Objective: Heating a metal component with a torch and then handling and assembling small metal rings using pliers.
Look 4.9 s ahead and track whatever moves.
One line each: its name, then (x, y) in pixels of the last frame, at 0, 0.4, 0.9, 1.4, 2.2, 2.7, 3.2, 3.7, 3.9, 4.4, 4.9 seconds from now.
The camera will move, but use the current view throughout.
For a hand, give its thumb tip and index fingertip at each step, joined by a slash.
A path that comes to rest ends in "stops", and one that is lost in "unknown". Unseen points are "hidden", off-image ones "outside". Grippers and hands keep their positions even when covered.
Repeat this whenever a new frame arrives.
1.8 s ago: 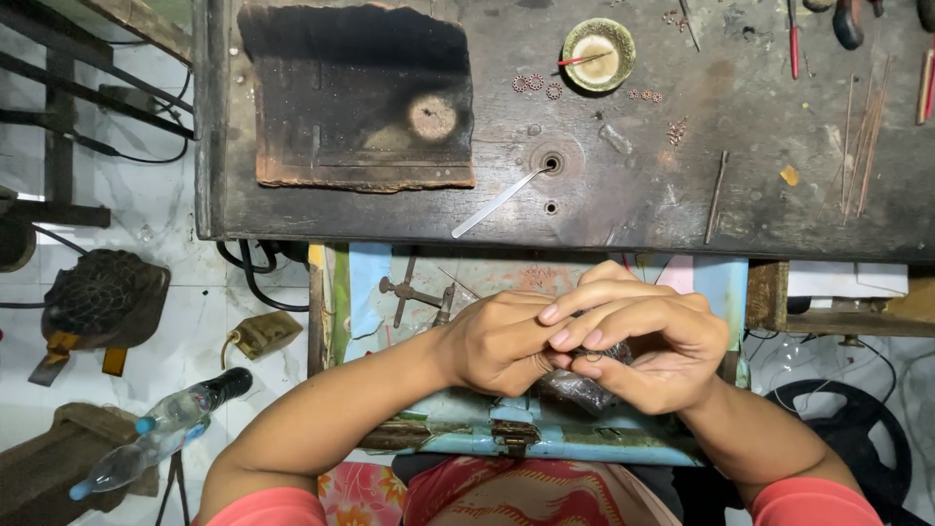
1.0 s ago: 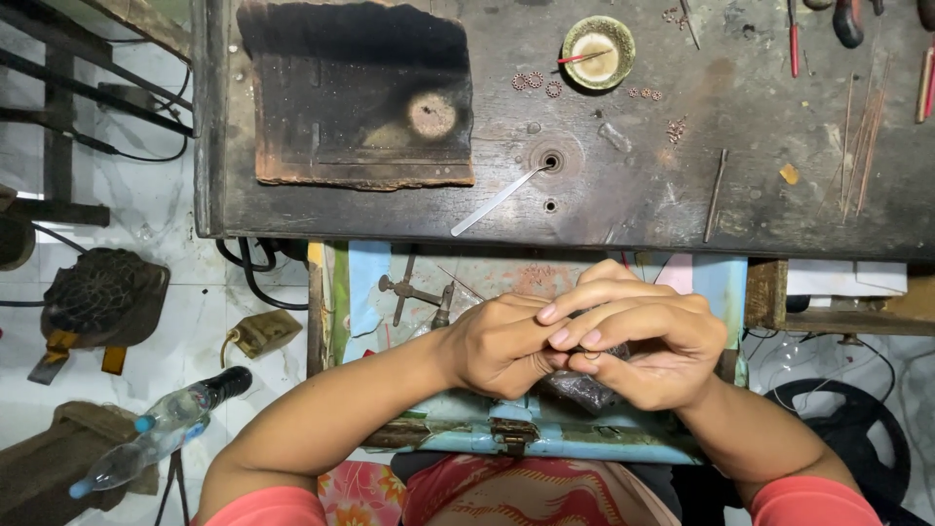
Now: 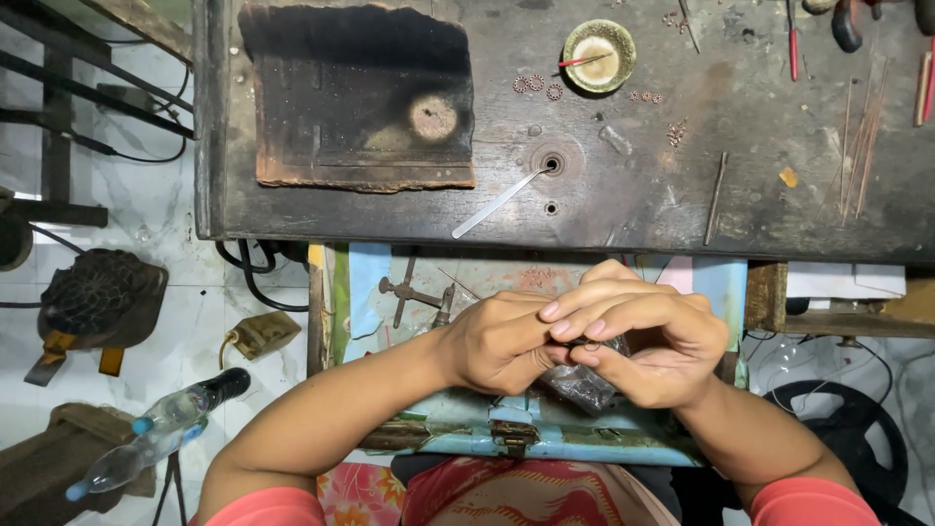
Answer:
red-handled pliers: (565, 343) (566, 344) (565, 343) (565, 347) (567, 344) (516, 314) (513, 306) (518, 308) (516, 308) (517, 310) (520, 316)
small wire ring: (590, 346) (591, 346) (582, 342) (590, 349) (591, 347) (590, 323) (589, 296) (592, 297) stops
left hand: (562, 353)/(560, 346) (563, 350)/(560, 347) (563, 347)/(557, 345) (561, 353)/(559, 348) (565, 349)/(559, 345) (521, 329)/(553, 346) (521, 323)/(553, 345) (526, 325)/(555, 349) stops
right hand: (573, 353)/(592, 333) (572, 353)/(594, 334) (572, 354)/(595, 332) (573, 353)/(592, 337) (577, 352)/(594, 336) (586, 321)/(595, 304) (575, 307)/(590, 282) (580, 308)/(594, 295) (576, 314)/(594, 292) (578, 320)/(600, 290) (591, 313)/(600, 300)

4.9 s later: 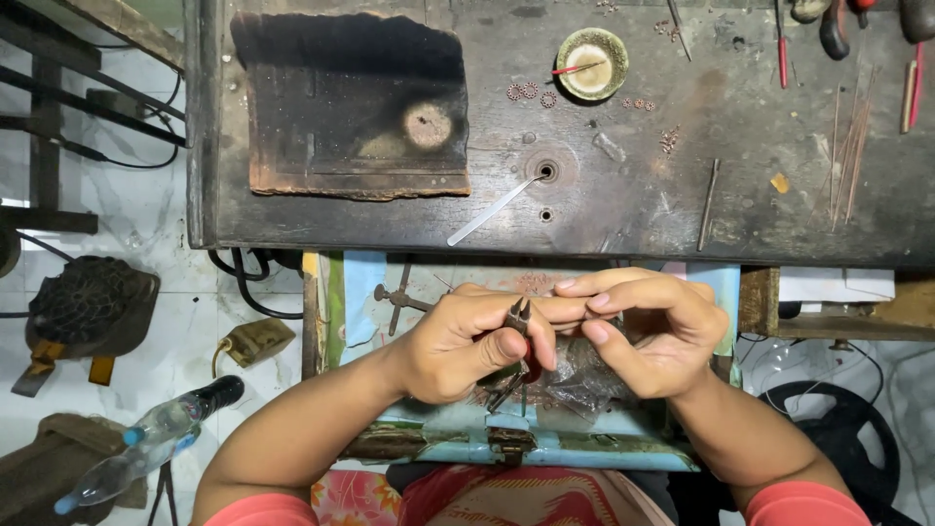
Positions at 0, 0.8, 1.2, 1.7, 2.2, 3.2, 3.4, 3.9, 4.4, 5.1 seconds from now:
red-handled pliers: (517, 327) (511, 311) (512, 317) (510, 315) (512, 321) (535, 334) (569, 345) stops
small wire ring: (592, 311) (588, 299) (592, 306) (592, 310) (597, 315) (605, 329) (601, 335) (603, 341) stops
left hand: (527, 337)/(553, 364) (520, 312)/(551, 343) (528, 319)/(558, 354) (525, 322)/(559, 357) (527, 328)/(562, 367) (547, 341)/(575, 360) (570, 355)/(583, 363) (565, 357)/(568, 361) (565, 354)/(565, 361) (564, 354)/(558, 369)
right hand: (588, 322)/(597, 309) (572, 311)/(601, 290) (580, 316)/(597, 289) (583, 324)/(600, 293) (588, 324)/(600, 307) (593, 338)/(608, 323) (598, 347)/(610, 331) (596, 350)/(608, 335) stops

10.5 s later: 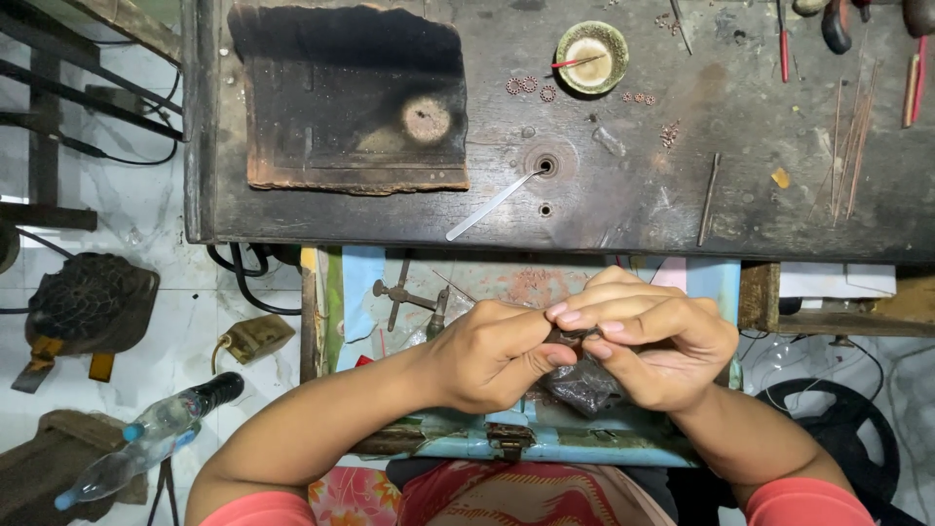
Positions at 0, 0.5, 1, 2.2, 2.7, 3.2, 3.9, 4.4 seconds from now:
red-handled pliers: (561, 338) (562, 335) (563, 331) (562, 330) (558, 338) (560, 350) (548, 368) (548, 370)
small wire ring: (592, 335) (592, 333) (595, 329) (597, 325) (582, 337) (583, 348) (572, 369) (571, 375)
left hand: (562, 344)/(548, 358) (563, 346)/(549, 357) (565, 338)/(560, 356) (563, 340)/(567, 343) (564, 342)/(566, 342) (569, 338)/(562, 335) (563, 356)/(560, 327) (557, 355)/(546, 341)
right hand: (588, 345)/(605, 345) (588, 339)/(605, 339) (593, 335)/(610, 332) (590, 328)/(603, 323) (575, 349)/(594, 329) (576, 350)/(582, 339) (559, 369)/(571, 360) (558, 374)/(570, 363)

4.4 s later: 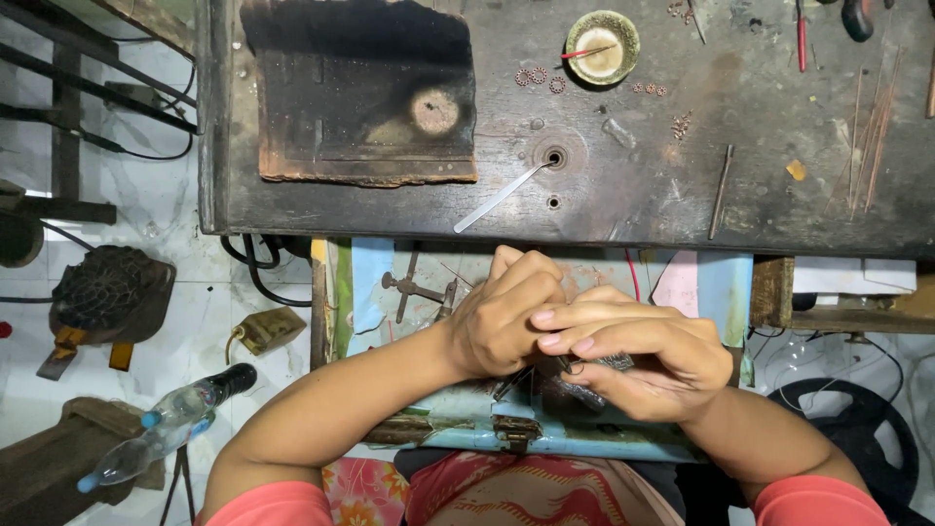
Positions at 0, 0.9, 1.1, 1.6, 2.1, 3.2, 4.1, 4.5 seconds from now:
red-handled pliers: (552, 362) (552, 371) (551, 372) (551, 372) (559, 356) (496, 282) (492, 286) (497, 292)
small wire ring: (574, 367) (575, 375) (576, 374) (577, 374) (583, 357) (587, 295) (584, 301) (587, 305)
left hand: (561, 347)/(551, 334) (559, 355)/(544, 346) (560, 357)/(545, 347) (561, 359)/(547, 345) (565, 342)/(558, 333) (530, 286)/(562, 308) (511, 304)/(537, 320) (513, 308)/(541, 326)
right hand: (561, 365)/(574, 354) (567, 376)/(574, 369) (569, 375)/(577, 369) (571, 377)/(578, 369) (576, 360)/(588, 354) (568, 310)/(598, 287) (583, 315)/(598, 288) (578, 320)/(599, 299)

